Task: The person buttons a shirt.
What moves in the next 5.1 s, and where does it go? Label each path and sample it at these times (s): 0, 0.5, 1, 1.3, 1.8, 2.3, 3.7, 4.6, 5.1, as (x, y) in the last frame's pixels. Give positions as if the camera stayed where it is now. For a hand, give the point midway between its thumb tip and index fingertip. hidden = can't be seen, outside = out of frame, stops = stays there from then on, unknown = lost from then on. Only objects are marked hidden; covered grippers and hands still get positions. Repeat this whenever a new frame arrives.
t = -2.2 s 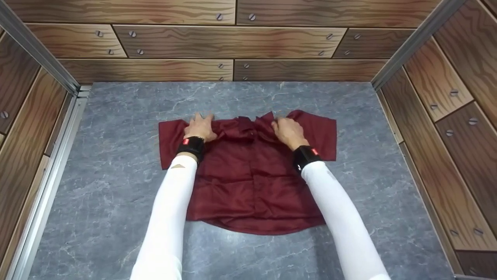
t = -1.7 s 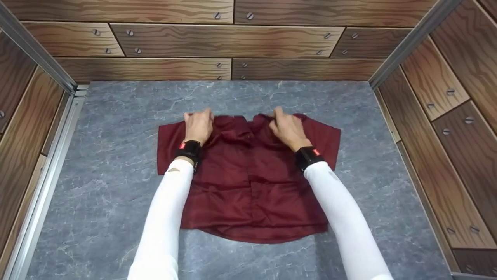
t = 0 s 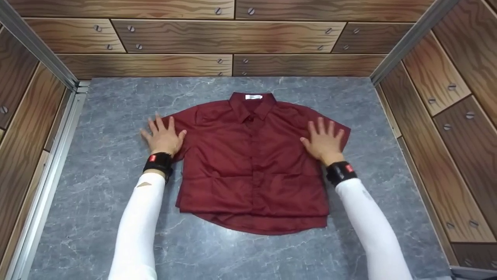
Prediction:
left hand: (190, 129) (238, 161) (249, 173) (252, 164) unknown
right hand: (308, 135) (280, 149) (267, 169) (268, 153) (260, 145) (291, 144) (258, 125) (255, 128) (261, 124)

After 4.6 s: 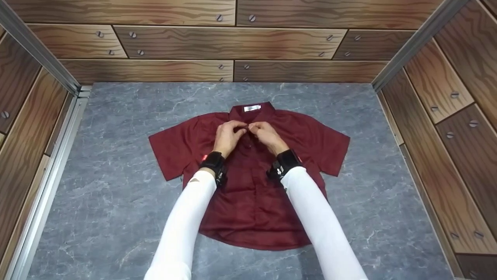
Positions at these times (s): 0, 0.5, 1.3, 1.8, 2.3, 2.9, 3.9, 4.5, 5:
right hand: (255, 134) (262, 130) (267, 128) (275, 126) (278, 127) (271, 129) stops

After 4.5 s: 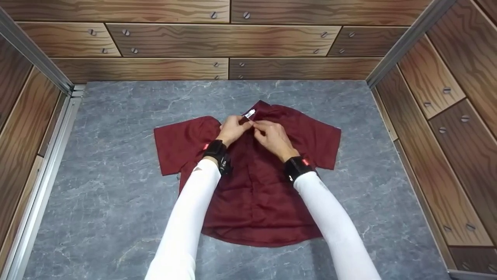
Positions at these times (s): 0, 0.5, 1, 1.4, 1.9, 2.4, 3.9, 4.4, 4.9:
left hand: (257, 128) (257, 128) (259, 126) (260, 128) (262, 127) (261, 128) (258, 125) (251, 126) (248, 119)
right hand: (261, 131) (263, 128) (262, 129) (264, 131) (265, 129) (265, 129) (266, 127) (262, 123) (268, 121)

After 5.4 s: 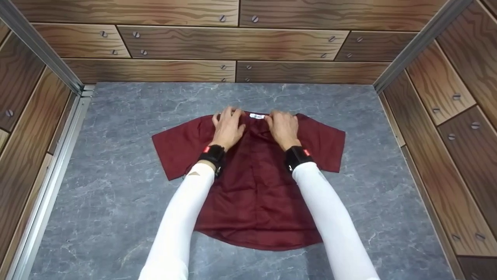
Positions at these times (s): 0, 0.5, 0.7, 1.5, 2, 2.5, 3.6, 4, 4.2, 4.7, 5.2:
left hand: (252, 125) (251, 136) (249, 139) (247, 139) (258, 147) (256, 149) (255, 145) stops
right hand: (275, 123) (278, 128) (275, 133) (275, 135) (277, 135) (276, 135) (257, 146) (257, 145) stops

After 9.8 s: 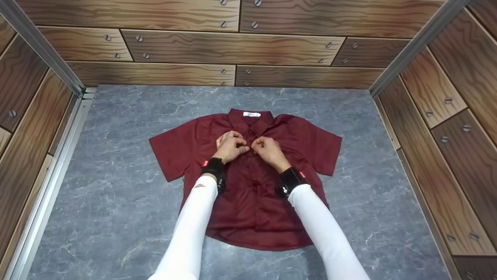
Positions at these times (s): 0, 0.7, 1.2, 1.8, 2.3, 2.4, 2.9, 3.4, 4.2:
right hand: (260, 150) (266, 140) (259, 140) (259, 138) (262, 140) (263, 146) unknown

